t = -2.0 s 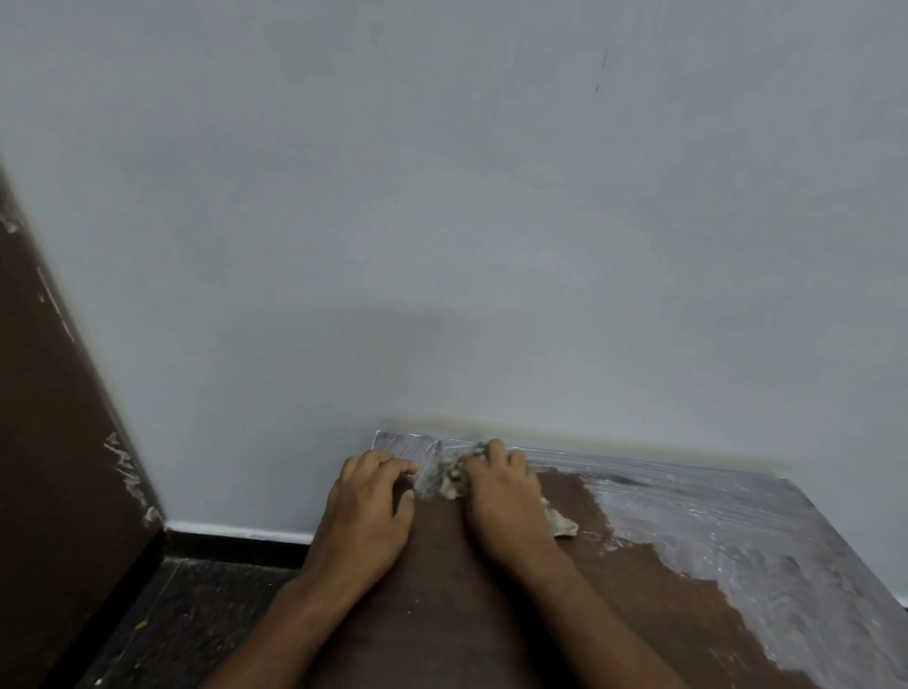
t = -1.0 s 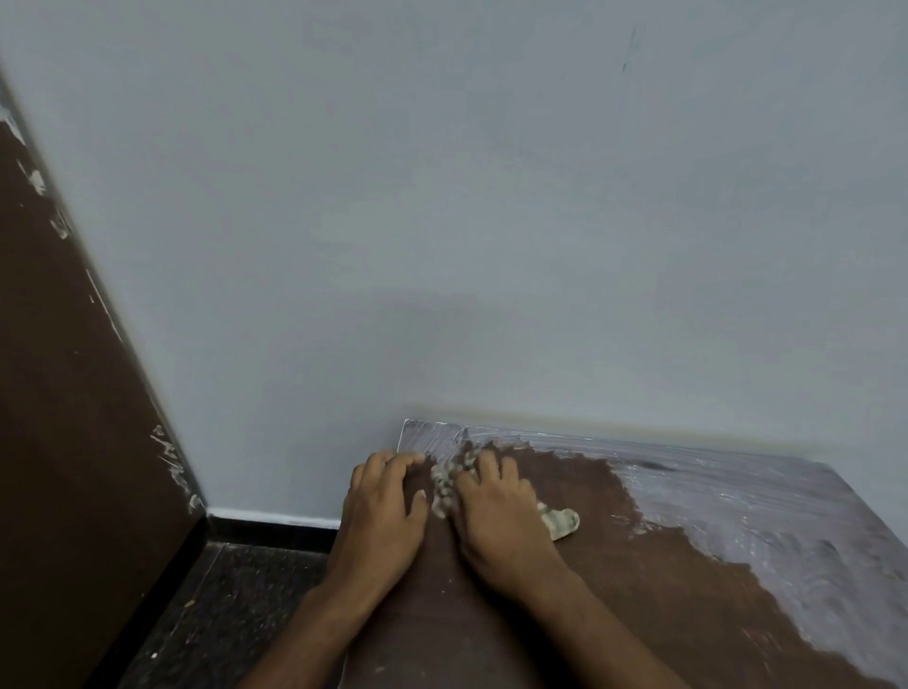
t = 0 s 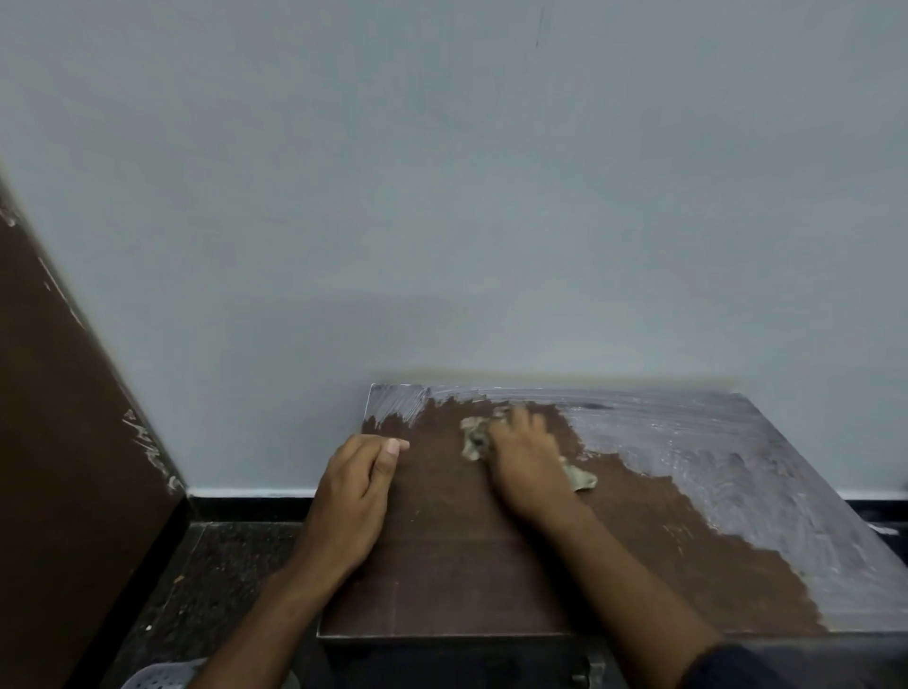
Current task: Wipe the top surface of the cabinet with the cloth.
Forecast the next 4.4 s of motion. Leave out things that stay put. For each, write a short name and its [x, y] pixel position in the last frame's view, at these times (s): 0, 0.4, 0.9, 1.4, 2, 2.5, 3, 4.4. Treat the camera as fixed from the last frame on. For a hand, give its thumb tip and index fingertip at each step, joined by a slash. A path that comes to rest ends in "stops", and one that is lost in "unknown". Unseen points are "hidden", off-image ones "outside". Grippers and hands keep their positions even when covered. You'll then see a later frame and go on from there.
striped beige cleaning cloth: [478, 438] [426, 517] [363, 537] [481, 527] [650, 537] [559, 625] [392, 583] [365, 415]
left hand: [391, 443]/[411, 447] [422, 455]/[437, 457] [336, 486]/[356, 469] [443, 511]/[468, 492] [543, 531]/[568, 516] [467, 509]/[485, 487] [349, 489]/[366, 464] [337, 430]/[363, 424]
right hand: [493, 440]/[488, 431] [437, 541]/[424, 519] [350, 570]/[341, 537] [501, 550]/[485, 518] [668, 546]/[655, 523] [460, 598]/[469, 522] [411, 633]/[394, 576] [366, 415]/[372, 405]

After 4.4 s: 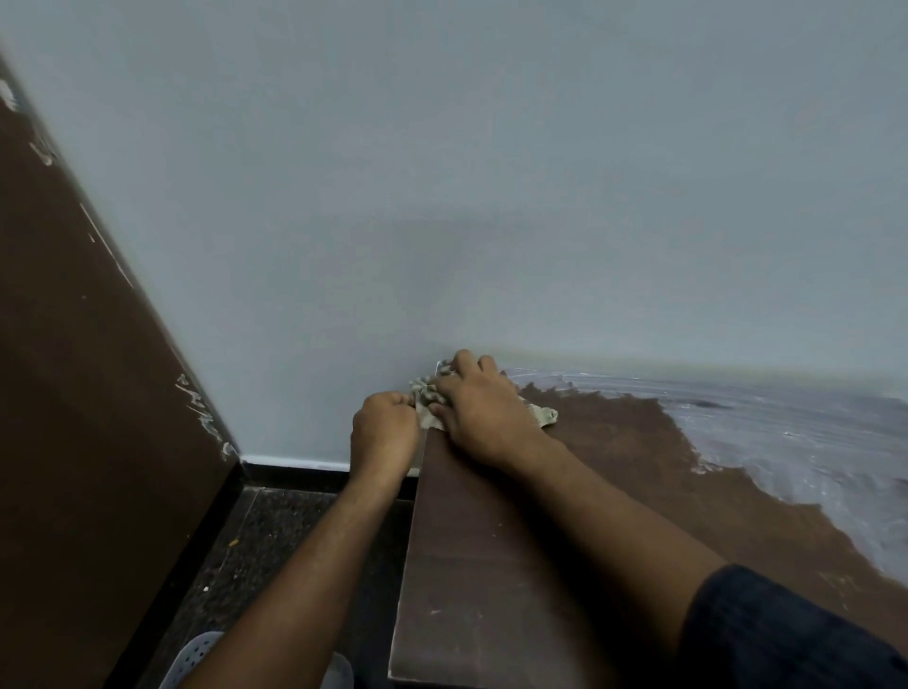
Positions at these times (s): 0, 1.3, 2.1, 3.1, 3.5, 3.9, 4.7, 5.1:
striped beige cleaning cloth: [433, 399] [542, 385] [627, 385] [664, 465] [683, 498] [706, 507] [650, 409] [653, 416]
left hand: [402, 416]/[432, 411] [466, 394]/[493, 369] [540, 401]/[571, 373] [649, 445]/[673, 421] [672, 467]/[692, 436] [666, 482]/[695, 445] [628, 463]/[634, 391] [646, 452]/[663, 393]
right hand: [434, 399]/[440, 387] [556, 387]/[552, 375] [639, 382]/[637, 376] [677, 477]/[667, 453] [698, 509]/[685, 478] [724, 521]/[712, 488] [662, 419]/[656, 400] [658, 429]/[652, 411]

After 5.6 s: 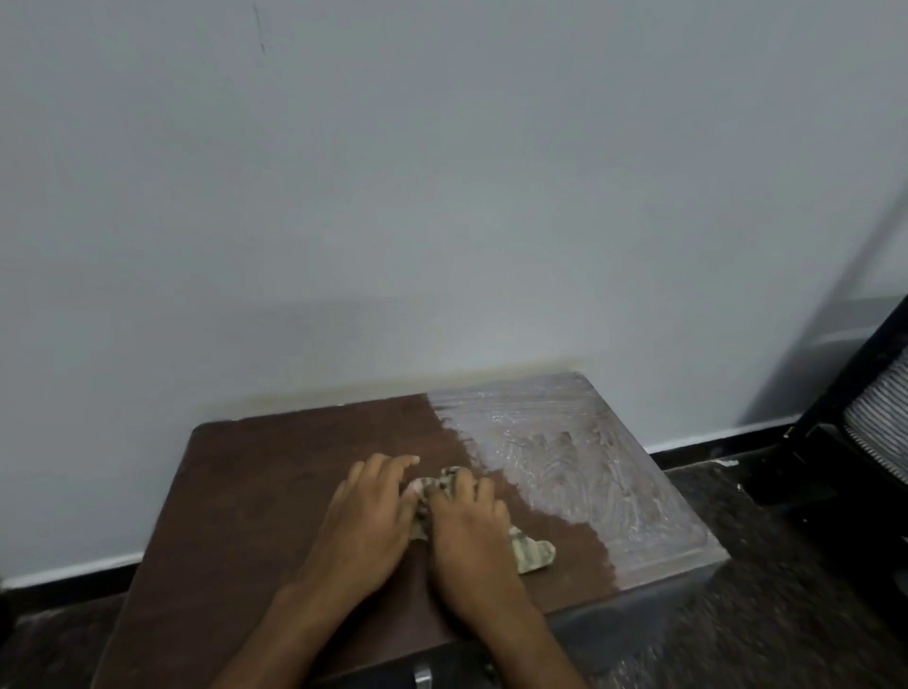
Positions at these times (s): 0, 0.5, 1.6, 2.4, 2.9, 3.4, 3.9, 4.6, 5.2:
striped beige cleaning cloth: [428, 497] [461, 543] [538, 511] [483, 495] [440, 415] [426, 413] [403, 486] [416, 402] [418, 440]
left hand: [414, 480]/[418, 452] [455, 504]/[461, 489] [516, 521]/[523, 502] [433, 460]/[448, 440] [417, 423]/[430, 399] [403, 407]/[418, 387] [386, 404]/[410, 390] [364, 400]/[383, 383] [352, 394]/[366, 379]
right hand: [440, 508]/[426, 477] [466, 570]/[452, 537] [555, 511]/[542, 477] [498, 506]/[482, 473] [451, 415]/[447, 404] [436, 415]/[432, 399] [408, 501]/[398, 473] [427, 402]/[426, 389] [348, 421]/[348, 400]

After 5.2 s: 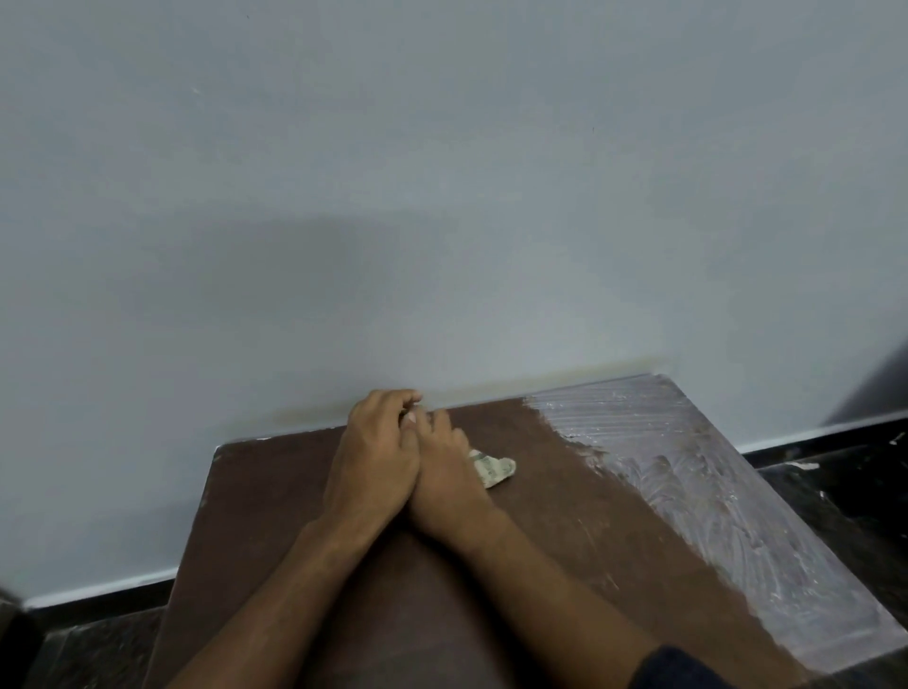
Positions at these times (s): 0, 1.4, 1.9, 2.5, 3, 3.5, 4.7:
striped beige cleaning cloth: [482, 466] [480, 473] [491, 452] [462, 460] [553, 511] [577, 533] [528, 620]
left hand: [404, 414]/[419, 393] [445, 472]/[449, 444] [460, 480]/[466, 451] [440, 466]/[452, 442] [513, 499]/[529, 485] [489, 479]/[502, 460] [489, 471]/[497, 461]
right hand: [399, 445]/[397, 416] [496, 480]/[485, 448] [508, 456]/[499, 429] [477, 463]/[469, 443] [568, 529]/[552, 486] [594, 556]/[576, 502] [541, 663]/[511, 608]

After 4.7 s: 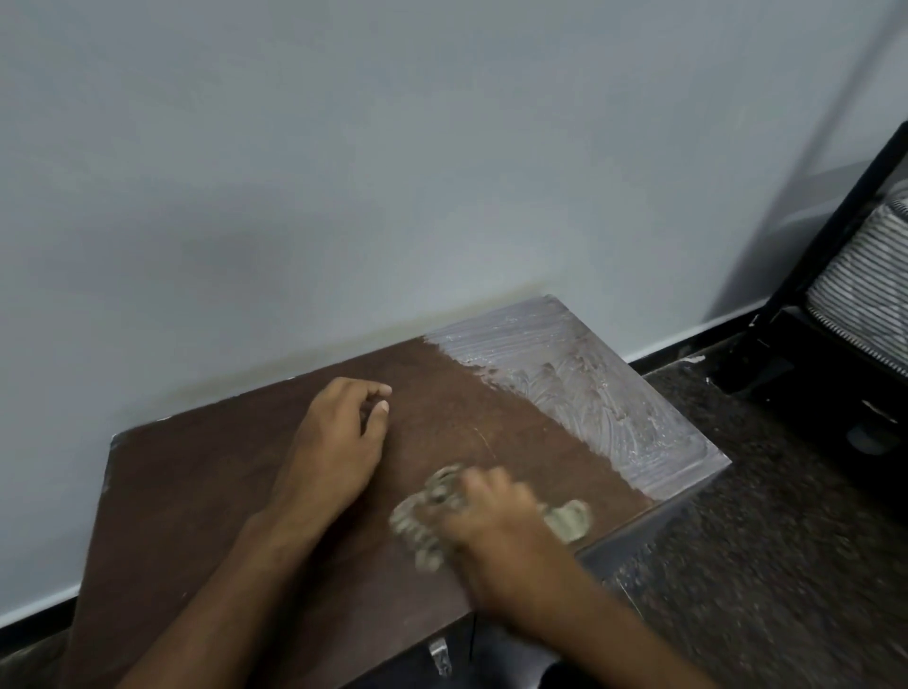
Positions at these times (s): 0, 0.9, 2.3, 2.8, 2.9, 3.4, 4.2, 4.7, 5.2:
striped beige cleaning cloth: [428, 514] [582, 492] [618, 441] [627, 402] [597, 427] [563, 447] [529, 431] [575, 426] [595, 421]
left hand: [383, 399]/[391, 390] [537, 445]/[551, 433] [570, 443]/[586, 419] [555, 433]/[565, 414] [564, 437]/[575, 419] [554, 420]/[572, 408] [514, 411]/[516, 386] [514, 403]/[515, 381] [503, 397]/[504, 382]
right hand: [443, 544]/[413, 508] [600, 530]/[575, 484] [621, 469]/[615, 438] [632, 415]/[626, 394] [610, 462]/[603, 432] [571, 478]/[564, 436] [541, 447]/[525, 417] [589, 447]/[575, 424] [601, 440]/[590, 409]

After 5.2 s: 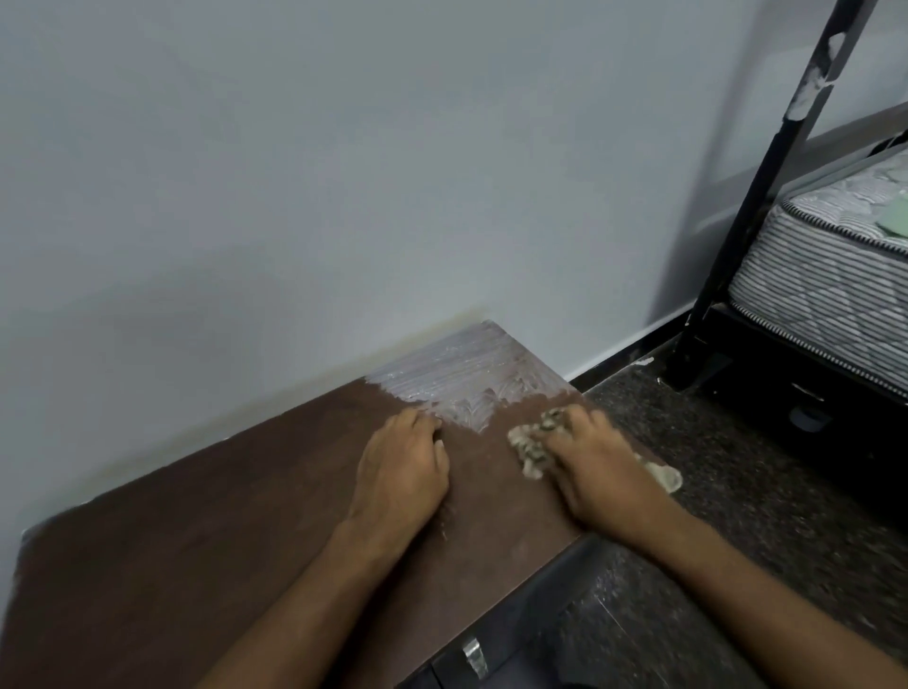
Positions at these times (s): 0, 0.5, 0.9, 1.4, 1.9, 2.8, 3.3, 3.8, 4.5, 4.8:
striped beige cleaning cloth: [536, 442] [515, 374] [535, 439] [490, 408] [437, 425] [470, 405] [484, 338] [472, 333] [462, 358] [448, 392]
left hand: [442, 431]/[444, 415] [469, 446]/[440, 437] [471, 461]/[426, 447] [449, 459]/[398, 435] [451, 456]/[402, 427] [450, 451]/[399, 430] [441, 443]/[404, 412] [438, 436]/[405, 412] [444, 462]/[398, 417] [442, 458]/[397, 414]
right hand: [544, 460]/[531, 431] [523, 378]/[525, 367] [548, 457]/[537, 437] [491, 413]/[492, 398] [445, 443]/[434, 418] [483, 414]/[472, 389] [500, 337]/[495, 332] [486, 332]/[482, 332] [462, 351]/[468, 350] [450, 395]/[450, 382]

